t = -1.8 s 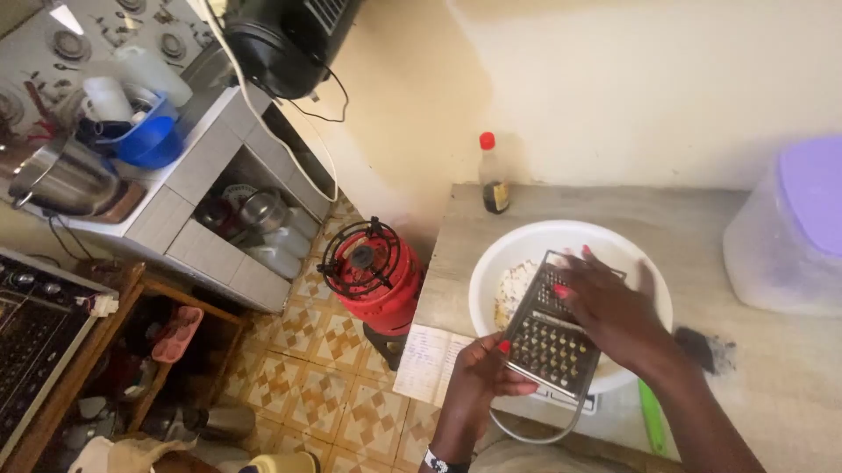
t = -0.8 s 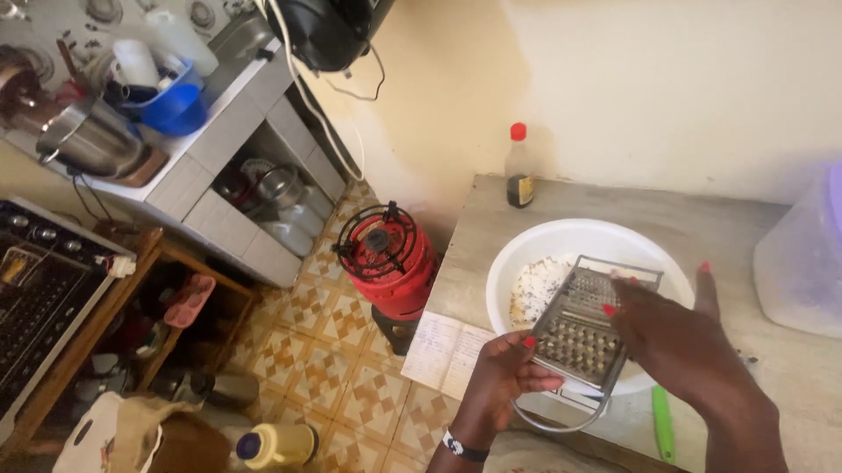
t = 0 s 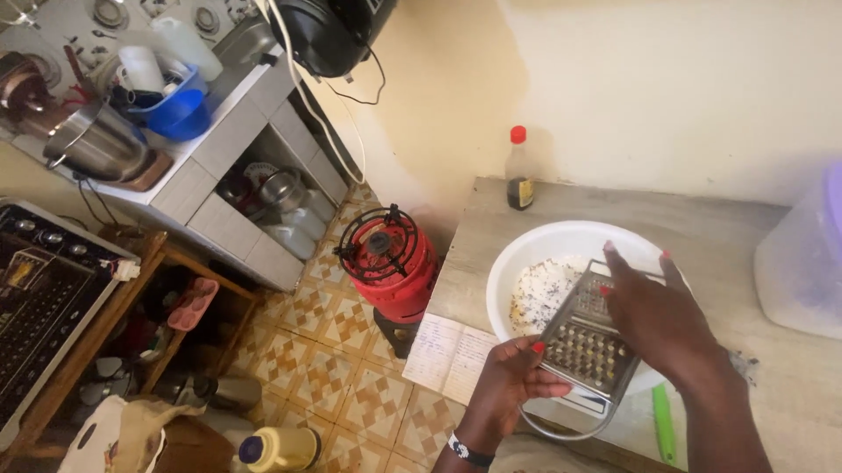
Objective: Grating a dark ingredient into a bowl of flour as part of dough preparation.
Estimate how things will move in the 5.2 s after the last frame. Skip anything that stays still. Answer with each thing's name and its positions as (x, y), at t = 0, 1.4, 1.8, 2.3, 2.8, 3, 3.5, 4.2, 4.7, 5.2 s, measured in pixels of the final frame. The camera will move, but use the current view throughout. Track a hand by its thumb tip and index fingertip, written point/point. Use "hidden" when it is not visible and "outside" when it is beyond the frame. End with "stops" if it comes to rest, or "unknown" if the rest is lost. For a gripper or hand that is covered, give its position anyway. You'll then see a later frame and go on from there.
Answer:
flat metal grater: (592, 338) (556, 287) (547, 294) (548, 289) (542, 288) (543, 285) (542, 291) (536, 294) (568, 316) (567, 331)
dark block in clear wrapper: (742, 367) (742, 367) (742, 367) (742, 367) (742, 367) (742, 367) (742, 367) (742, 367) (764, 341) (661, 275)
left hand: (544, 344)/(554, 344) (521, 349)/(557, 336) (518, 345)/(555, 336) (514, 345)/(552, 332) (513, 348)/(544, 329) (513, 348)/(542, 326) (511, 351)/(538, 329) (507, 351)/(532, 330) (519, 350)/(528, 345) (533, 364)/(542, 346)
right hand: (624, 286)/(604, 245) (613, 307)/(619, 269) (719, 310)/(708, 295) (762, 364)/(755, 357) (810, 371)/(809, 362) (833, 348)/(805, 328) (651, 291)/(646, 286) (739, 346)/(769, 316) (775, 368)/(776, 348) (667, 305)/(673, 252)

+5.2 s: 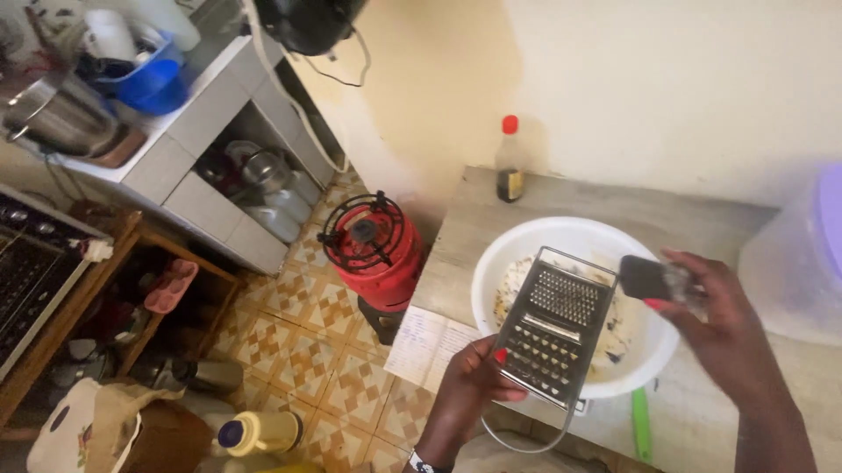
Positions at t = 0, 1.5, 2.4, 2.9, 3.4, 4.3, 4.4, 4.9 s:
flat metal grater: (554, 331) (568, 323) (565, 326) (571, 323) (576, 333) stops
dark block in clear wrapper: (654, 280) (579, 267) (564, 263) (565, 275) hidden hidden hidden hidden
left hand: (517, 364)/(527, 345) (525, 356)/(534, 331) (532, 345)/(538, 321) (532, 343)/(541, 318) (541, 347)/(550, 333) stops
right hand: (657, 310)/(667, 255) (572, 283)/(580, 260) (563, 276)/(569, 259) (572, 292)/(559, 289) (579, 269)/(575, 275) (575, 291)/(576, 300) (582, 267)/(586, 279) (590, 307)/(583, 321)

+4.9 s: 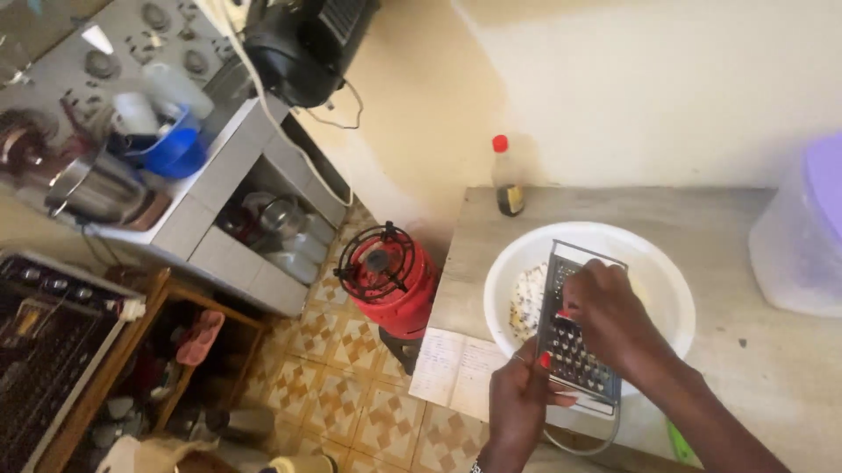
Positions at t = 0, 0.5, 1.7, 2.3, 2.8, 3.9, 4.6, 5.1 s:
flat metal grater: (579, 331) (573, 322) (572, 324) (565, 319) (571, 315) (589, 330) (571, 321) (573, 324)
left hand: (545, 348)/(558, 334) (538, 345)/(546, 334) (542, 347)/(536, 317) (535, 335)/(538, 312) (542, 336)/(543, 314) (553, 350)/(556, 329) (545, 338)/(549, 316) (546, 339)/(543, 313)
right hand: (592, 306)/(586, 320) (588, 284)/(590, 293) (580, 291)/(572, 293) (575, 293)/(560, 303) (583, 261)/(579, 261) (591, 284)/(585, 283) (576, 293)/(572, 306) (564, 268)/(574, 272)

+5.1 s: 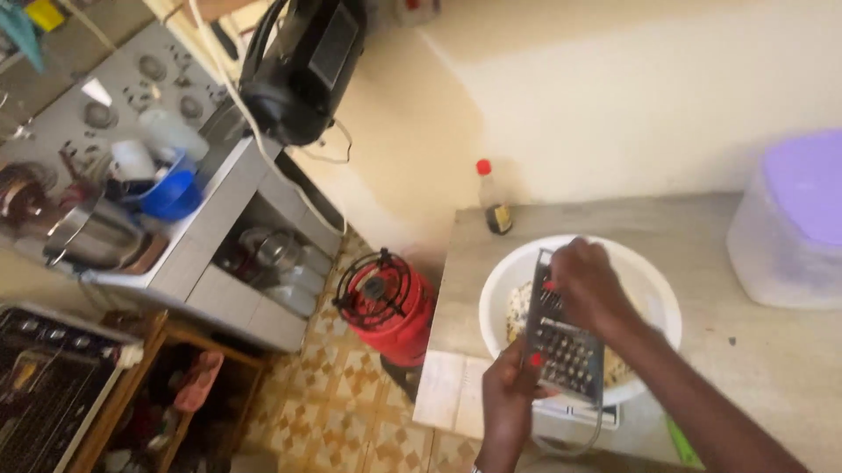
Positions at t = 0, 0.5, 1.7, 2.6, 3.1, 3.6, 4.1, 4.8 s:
flat metal grater: (566, 334) (566, 325) (580, 335) (585, 332) (576, 323) (575, 329) (575, 324) (587, 331)
dark block in clear wrapper: hidden hidden hidden hidden (579, 248) (601, 292) hidden hidden
left hand: (540, 349)/(538, 326) (542, 347)/(545, 323) (548, 354)/(548, 335) (561, 349)/(562, 329) (536, 350)/(533, 328) (546, 347)/(544, 329) (546, 348)/(544, 330) (563, 348)/(557, 325)
right hand: (556, 282)/(565, 285) (574, 303)/(566, 310) (581, 302)/(570, 297) (586, 281)/(587, 286) (580, 262)/(592, 257) (598, 303)/(615, 320) (563, 301)/(572, 300) (581, 288)/(591, 289)

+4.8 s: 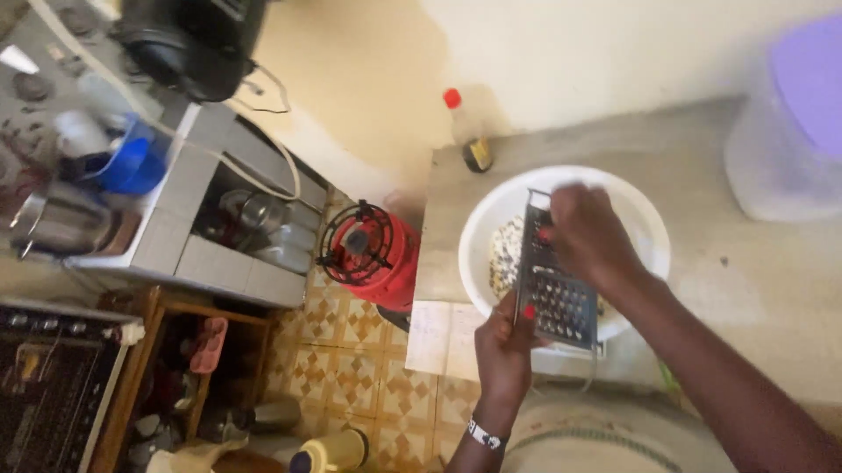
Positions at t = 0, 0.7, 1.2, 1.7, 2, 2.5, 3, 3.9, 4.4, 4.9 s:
left hand: (532, 303)/(527, 275) (538, 309)/(536, 280) (526, 298)/(531, 276) (528, 301)/(533, 278) (526, 297)/(533, 279) (526, 294)/(525, 272) (520, 295)/(518, 270) (514, 302)/(524, 287) (516, 308)/(507, 279) (515, 298)/(512, 273)
right hand: (553, 229)/(563, 230) (568, 231)/(573, 220) (555, 268)/(536, 268) (561, 223)/(558, 213) (543, 227)/(544, 217) (552, 247)/(534, 254) (556, 211)/(546, 213) (530, 251)/(525, 239) (534, 231)/(536, 227) (536, 245)/(528, 240)

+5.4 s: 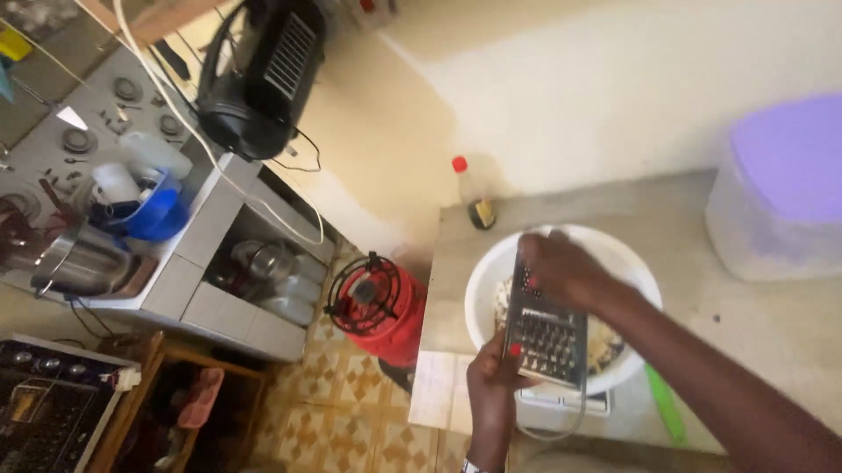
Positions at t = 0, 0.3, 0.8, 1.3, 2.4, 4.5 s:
flat metal grater: (547, 321) (546, 325) (542, 329) (539, 310) (536, 316) (518, 301)
dark block in clear wrapper: hidden hidden (549, 249) (633, 237) (820, 349) (820, 349)
left hand: (528, 355)/(511, 325) (523, 351)/(513, 323) (512, 351)/(509, 329) (506, 342)/(500, 321) (505, 351)/(496, 331) (487, 341)/(477, 321)
right hand: (531, 266)/(535, 279) (534, 279)/(535, 284) (556, 248)/(557, 250) (622, 247)/(654, 225) (768, 333)/(746, 312) (694, 339)/(684, 343)

